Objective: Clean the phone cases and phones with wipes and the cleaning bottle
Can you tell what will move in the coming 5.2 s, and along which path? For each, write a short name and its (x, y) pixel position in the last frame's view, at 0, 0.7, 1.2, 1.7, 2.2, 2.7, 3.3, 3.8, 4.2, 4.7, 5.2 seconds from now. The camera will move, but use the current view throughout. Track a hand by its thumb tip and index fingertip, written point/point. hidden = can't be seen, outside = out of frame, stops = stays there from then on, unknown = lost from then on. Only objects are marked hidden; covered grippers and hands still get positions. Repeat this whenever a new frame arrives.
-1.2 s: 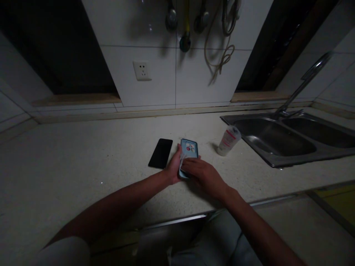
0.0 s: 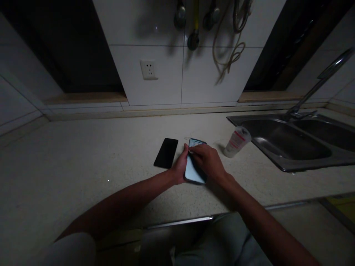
light blue cartoon phone case: (196, 163) (192, 161) (196, 165) (195, 173) (192, 172) (194, 170) (194, 162) (193, 165) (194, 163) (194, 164) (194, 166)
small white wipe: (191, 151) (208, 154) (215, 139) (191, 146) (196, 161) (197, 156) (189, 172) (194, 180) (184, 176) (193, 175) (194, 169)
left hand: (188, 144)/(204, 151) (191, 143)/(202, 153) (196, 158)/(205, 154) (192, 147)/(200, 151) (187, 143)/(205, 149) (189, 144)/(210, 153) (186, 145)/(206, 154) stops
right hand: (193, 154)/(185, 152) (219, 151)/(217, 151) (217, 136)/(217, 134) (196, 156)/(186, 144) (203, 182)/(186, 171) (204, 177)/(190, 164) (190, 195)/(178, 186) (204, 198)/(193, 192) (190, 192)/(182, 188) (202, 191)/(196, 186) (204, 177)/(198, 173)

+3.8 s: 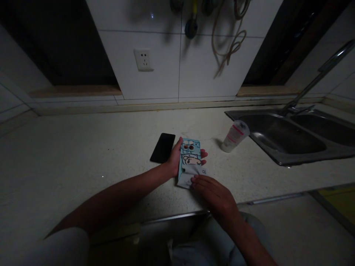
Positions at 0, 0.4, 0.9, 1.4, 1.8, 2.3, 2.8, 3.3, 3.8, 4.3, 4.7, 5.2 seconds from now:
light blue cartoon phone case: (190, 160) (191, 157) (189, 158) (190, 160) (191, 162) (193, 163) (192, 156) (198, 150) (200, 156) (200, 151) stops
white smartphone with black screen: (163, 148) (163, 148) (163, 148) (163, 148) (163, 148) (163, 148) (163, 148) (163, 148) (163, 148) (165, 149) (161, 148) (180, 148)
small white wipe: (190, 175) (181, 171) (190, 170) (191, 164) (192, 142) (186, 139) (180, 166) (201, 135) (202, 140) hidden hidden hidden
left hand: (182, 139)/(200, 146) (181, 139)/(199, 144) (181, 139)/(201, 147) (183, 139)/(203, 148) (185, 140)/(201, 145) (183, 138)/(198, 148) (181, 136)/(188, 143) (195, 139)/(194, 141) (197, 149)/(192, 139) (176, 143)/(167, 129) (174, 147)/(166, 138) (187, 140)/(187, 141)
right hand: (200, 193)/(189, 187) (187, 186)/(178, 183) (199, 186)/(192, 181) (201, 172)/(195, 168) (200, 146)/(196, 147) (188, 141)/(184, 144) (187, 162)/(186, 166) (205, 131)/(204, 130) (199, 138)/(198, 140) (201, 141)/(199, 142) (201, 137)/(198, 136) (198, 138)/(194, 136)

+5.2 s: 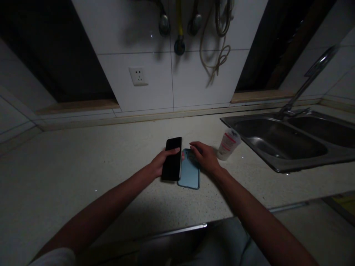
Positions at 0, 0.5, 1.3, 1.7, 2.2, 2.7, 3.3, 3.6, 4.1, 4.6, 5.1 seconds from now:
white smartphone with black screen: (172, 159) (182, 166) (178, 159) (180, 162) (180, 164) (178, 164) (180, 165) (179, 165) (180, 165) (178, 166) (176, 166)
small white wipe: hidden (193, 143) (173, 172) (177, 182) (193, 139) (176, 157) (179, 146) (174, 157) (180, 158) (170, 144) (174, 142)
left hand: (180, 150)/(181, 151) (170, 144)/(188, 149) (169, 145)/(187, 149) (170, 145)/(187, 149) (170, 144)/(189, 149) (171, 144)/(189, 150) (170, 144)/(187, 146) (171, 145)/(189, 150) (171, 144)/(189, 150) (171, 144)/(184, 149) (170, 145)/(182, 153)
right hand: (191, 147)/(188, 145) (193, 141)/(192, 136) (176, 183)/(166, 181) (183, 191)/(175, 187) (196, 135)/(196, 130) (181, 172)/(167, 170) (182, 160)/(173, 152) (176, 173)/(166, 168) (186, 172)/(174, 169) (172, 149)/(167, 148) (177, 142)/(174, 138)

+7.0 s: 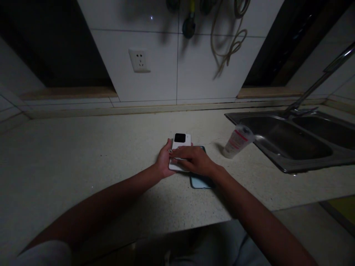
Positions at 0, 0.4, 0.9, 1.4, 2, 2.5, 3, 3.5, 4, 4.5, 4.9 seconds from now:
small white wipe: (174, 158) (181, 144) (192, 136) (180, 155) (188, 163) (189, 151) (201, 142) (185, 144) (176, 163) (186, 162) (187, 162)
left hand: (173, 140)/(186, 143) (175, 141)/(185, 143) (179, 142)/(193, 146) (177, 141)/(188, 144) (176, 141)/(193, 143) (177, 141)/(191, 143) (178, 141)/(192, 143) (177, 141)/(190, 145) stops
right hand: (175, 162)/(167, 160) (183, 152)/(177, 150) (192, 141)/(187, 135) (176, 159)/(169, 152) (182, 162)/(184, 170) (194, 141)/(191, 144) (212, 133)/(203, 135) (186, 149)/(179, 148) (178, 164)/(173, 166) (183, 157)/(180, 161) (183, 156)/(182, 162)

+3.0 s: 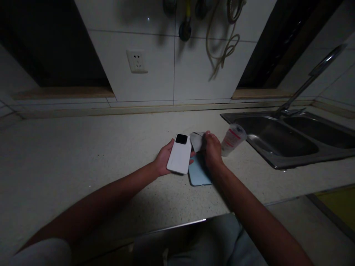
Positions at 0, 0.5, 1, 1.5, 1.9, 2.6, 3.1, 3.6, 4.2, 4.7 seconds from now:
small white wipe: (197, 140) (182, 143) (174, 160) (183, 160) stops
right hand: (207, 132)/(199, 134) (183, 148)/(177, 146) (175, 161)/(170, 164) (180, 155)/(177, 159) stops

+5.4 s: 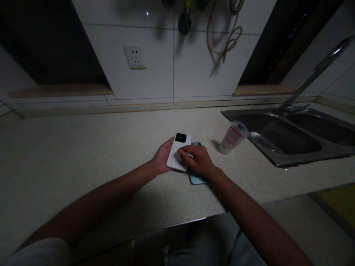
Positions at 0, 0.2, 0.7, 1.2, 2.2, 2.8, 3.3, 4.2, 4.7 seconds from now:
light blue cartoon phone case: (196, 174) (196, 174) (196, 174) (196, 174) (196, 174) (198, 166) (199, 166) (199, 158) (203, 157)
small white wipe: (183, 158) (183, 158) (187, 152) (193, 145) hidden hidden hidden hidden hidden
left hand: (176, 139)/(189, 142) (176, 139)/(189, 142) (175, 138)/(189, 142) (174, 137)/(189, 140) (174, 137)/(190, 140) (176, 140)/(189, 141) (176, 138)/(191, 141) (186, 147)/(182, 138) (188, 148)/(181, 140)
right hand: (180, 152)/(179, 158) (179, 152)/(179, 158) (185, 146)/(182, 150) (196, 136)/(192, 140) (216, 147)/(213, 144) (202, 156)/(201, 149) (206, 154)/(204, 148) (205, 152)/(208, 144) (202, 153)/(208, 142)

